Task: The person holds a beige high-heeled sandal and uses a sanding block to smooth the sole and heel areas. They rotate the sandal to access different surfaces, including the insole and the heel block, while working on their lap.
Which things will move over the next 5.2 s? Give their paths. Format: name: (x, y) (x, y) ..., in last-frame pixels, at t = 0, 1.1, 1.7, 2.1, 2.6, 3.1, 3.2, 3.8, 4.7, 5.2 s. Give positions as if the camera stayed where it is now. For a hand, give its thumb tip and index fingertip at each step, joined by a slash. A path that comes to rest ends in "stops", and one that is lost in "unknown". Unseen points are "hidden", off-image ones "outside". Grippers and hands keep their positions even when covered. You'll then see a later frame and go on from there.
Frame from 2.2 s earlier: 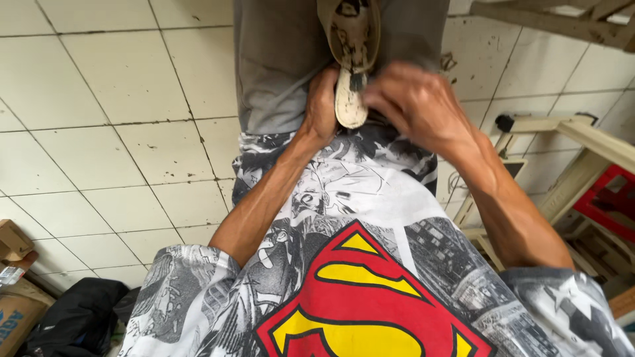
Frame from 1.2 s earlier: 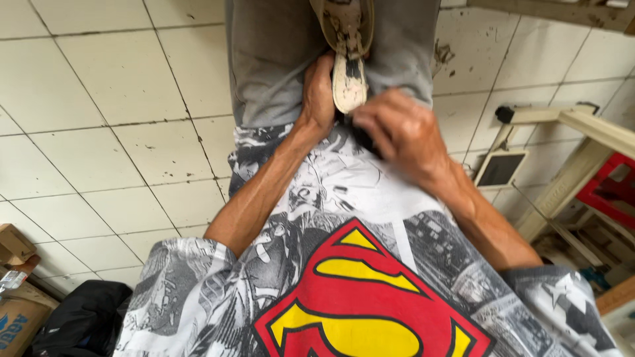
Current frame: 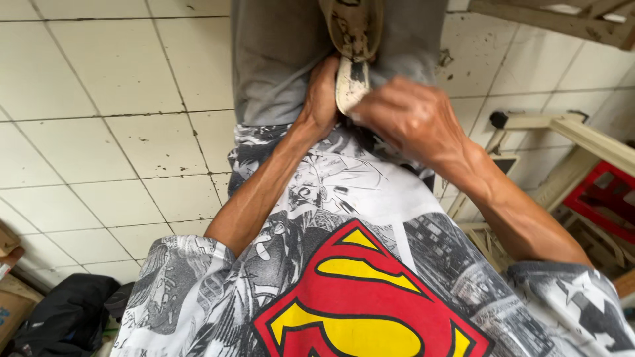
maroon sandpaper piece: hidden hidden hidden hidden hidden (360, 126) (381, 115) hidden hidden hidden
left hand: (341, 68)/(350, 82) (348, 67)/(357, 74) (349, 65)/(354, 74) (351, 66)/(355, 77) (349, 66)/(372, 66) (351, 68)/(374, 66) (346, 63)/(374, 64) (345, 64)/(371, 65) (345, 69)/(371, 65) (347, 67)/(362, 80)
right hand: (357, 121)/(358, 117) (351, 88)/(356, 81) (352, 105)/(353, 104) (355, 113)/(353, 112) (374, 123)/(367, 118) (365, 118)/(359, 116) (380, 115)/(377, 109) (375, 91)/(378, 87) (366, 106)/(370, 98) (366, 125)/(368, 118)

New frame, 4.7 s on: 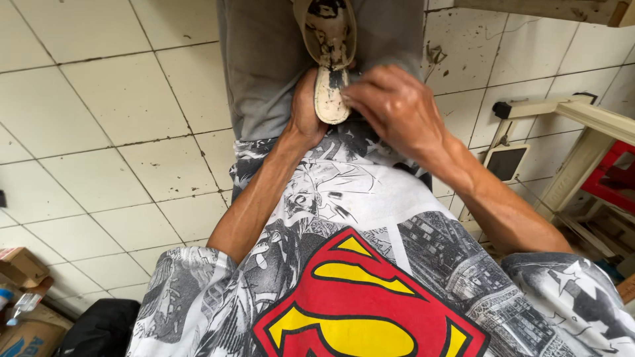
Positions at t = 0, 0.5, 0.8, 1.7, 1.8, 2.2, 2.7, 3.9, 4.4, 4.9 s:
beige high-heeled sandal: (330, 58) (332, 57) (333, 57) (330, 53) (330, 50) (336, 55) (333, 57) (355, 22) (358, 21) (356, 27)
maroon sandpaper piece: hidden hidden hidden hidden hidden hidden hidden (442, 103) (440, 85) (432, 98)
left hand: (325, 77)/(349, 71) (326, 76)/(343, 86) (327, 79)/(337, 90) (329, 74)/(334, 78) (330, 75)/(341, 72) (329, 75)/(331, 85) (330, 74)/(336, 83) (353, 54)/(376, 36) (361, 56)/(381, 38) (362, 62)/(377, 46)
right hand: (346, 110)/(349, 102) (348, 128)/(348, 121) (338, 114)/(336, 113) (334, 107)/(336, 99) (328, 92)/(328, 87) (333, 118)/(328, 116) (349, 123)/(340, 122) (433, 85)/(435, 90) (413, 77)/(427, 84) (417, 79)/(422, 88)

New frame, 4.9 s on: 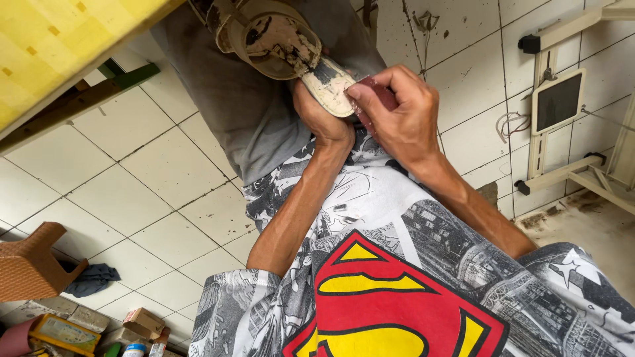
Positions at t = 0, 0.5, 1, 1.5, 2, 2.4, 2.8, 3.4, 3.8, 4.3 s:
beige high-heeled sandal: (296, 56) (294, 55) (292, 56) (294, 56) (322, 65) (325, 66) (326, 68) (322, 65) stops
maroon sandpaper piece: (377, 97) (376, 95) (375, 92) (375, 83) (385, 62) (376, 74) (377, 79) (374, 84) (368, 70) (374, 82)
left hand: (313, 83)/(324, 63) (309, 84)/(324, 67) (303, 84)/(316, 63) (301, 84)/(315, 60) (317, 93)/(347, 87) (316, 93)/(344, 97) (323, 94)/(340, 101) (318, 95)/(333, 103) (313, 91)/(331, 98) (314, 90)/(331, 98)
right hand: (354, 87)/(365, 91) (354, 83)/(366, 89) (354, 79)/(368, 86) (349, 79)/(366, 82) (357, 69)/(379, 67) (345, 87)/(363, 77) (343, 89)/(359, 80) (343, 94)/(358, 86) (341, 84)/(356, 75) (346, 89)/(360, 84)

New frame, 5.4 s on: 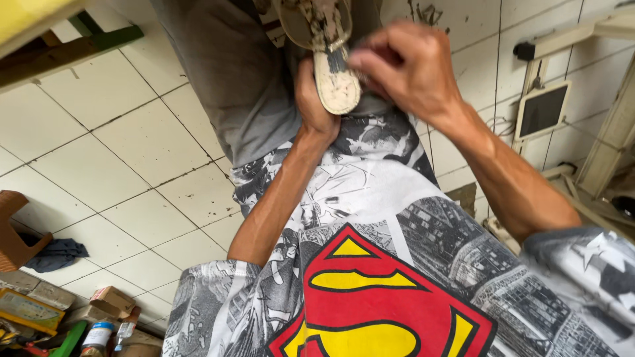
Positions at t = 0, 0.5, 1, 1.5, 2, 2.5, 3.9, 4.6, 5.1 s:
beige high-heeled sandal: (325, 40) (330, 38) (335, 38) (337, 35) (330, 37) (334, 37) (326, 40) (327, 33) (325, 33)
maroon sandpaper piece: (381, 60) (390, 86) (389, 105) (382, 110) (400, 73) (366, 57) (352, 42) (336, 100) (335, 99)
left hand: (318, 70)/(332, 77) (319, 66)/(337, 77) (317, 62)/(346, 65) (320, 60)/(343, 62) (321, 63)/(337, 81) (325, 65)/(344, 70) (323, 63)/(333, 61) (311, 69)/(317, 53) (298, 73)/(319, 58)
right hand: (353, 67)/(365, 63) (365, 80)/(375, 82) (370, 93)/(379, 98) (370, 94)/(376, 97) (382, 60)/(394, 66) (331, 66)/(352, 58) (321, 49)/(336, 45) (305, 98)/(325, 94) (304, 109)/(324, 100)

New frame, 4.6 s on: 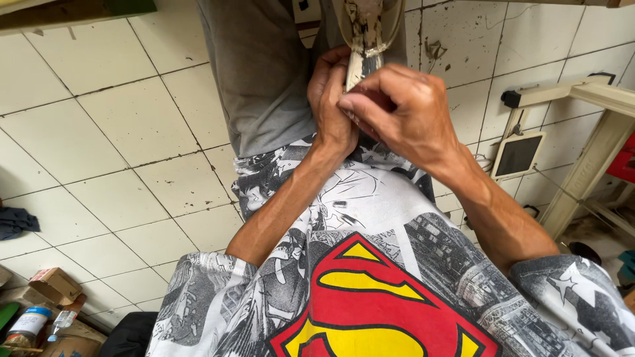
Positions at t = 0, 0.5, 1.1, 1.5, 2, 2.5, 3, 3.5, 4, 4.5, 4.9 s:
beige high-heeled sandal: (367, 42) (367, 41) (359, 38) (360, 42) (367, 46) (361, 42) (357, 48) (357, 50) (360, 49) (357, 50) (367, 46)
maroon sandpaper piece: (371, 105) (373, 104) (368, 103) (385, 91) (398, 92) (390, 88) (387, 90) (398, 62) (409, 71) (399, 71) (402, 92)
left hand: (345, 73)/(353, 59) (333, 74)/(355, 64) (322, 70)/(346, 59) (329, 70)/(348, 56) (337, 72)/(354, 59) (328, 68)/(347, 54) (327, 68)/(344, 55) (333, 68)/(347, 55) stops
right hand: (343, 98)/(362, 98) (342, 108)/(361, 103) (336, 112)/(354, 103) (348, 98)/(371, 97) (370, 85)/(389, 87) (367, 82)/(386, 79) (369, 81)/(384, 78) (373, 53)/(392, 53) (377, 69)/(391, 63) (374, 65)/(388, 65) (377, 86)/(391, 88)

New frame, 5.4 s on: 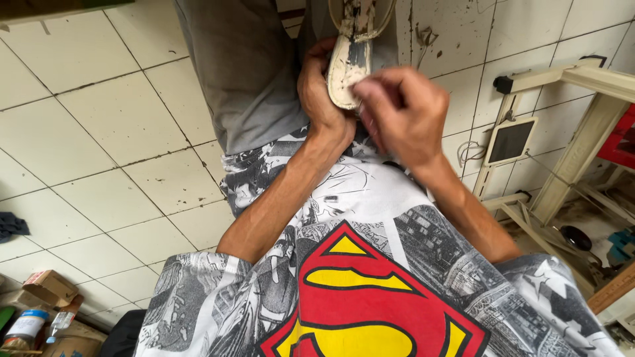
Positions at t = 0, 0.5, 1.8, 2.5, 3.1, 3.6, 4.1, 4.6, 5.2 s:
beige high-heeled sandal: (355, 36) (351, 35) (354, 27) (355, 36) (352, 26) (231, 54) (238, 42) (236, 107) (348, 60)
maroon sandpaper piece: (383, 101) (381, 92) (354, 72) (404, 81) (437, 70) (422, 54) outside (385, 78) (423, 95)
left hand: (322, 64)/(339, 49) (323, 64)/(332, 48) (317, 65)/(336, 50) (323, 64)/(339, 48) (304, 63)/(332, 58) (182, 80)/(213, 76) (193, 82)/(229, 79) (171, 108)/(235, 87) (414, 137)/(354, 55)
right hand: (364, 83)/(374, 85) (361, 74)/(371, 73) (324, 70)/(341, 63) (370, 70)/(385, 73) (437, 35)/(444, 46) (416, 37)/(425, 11) outside (356, 98)/(365, 43) (411, 78)/(393, 52)

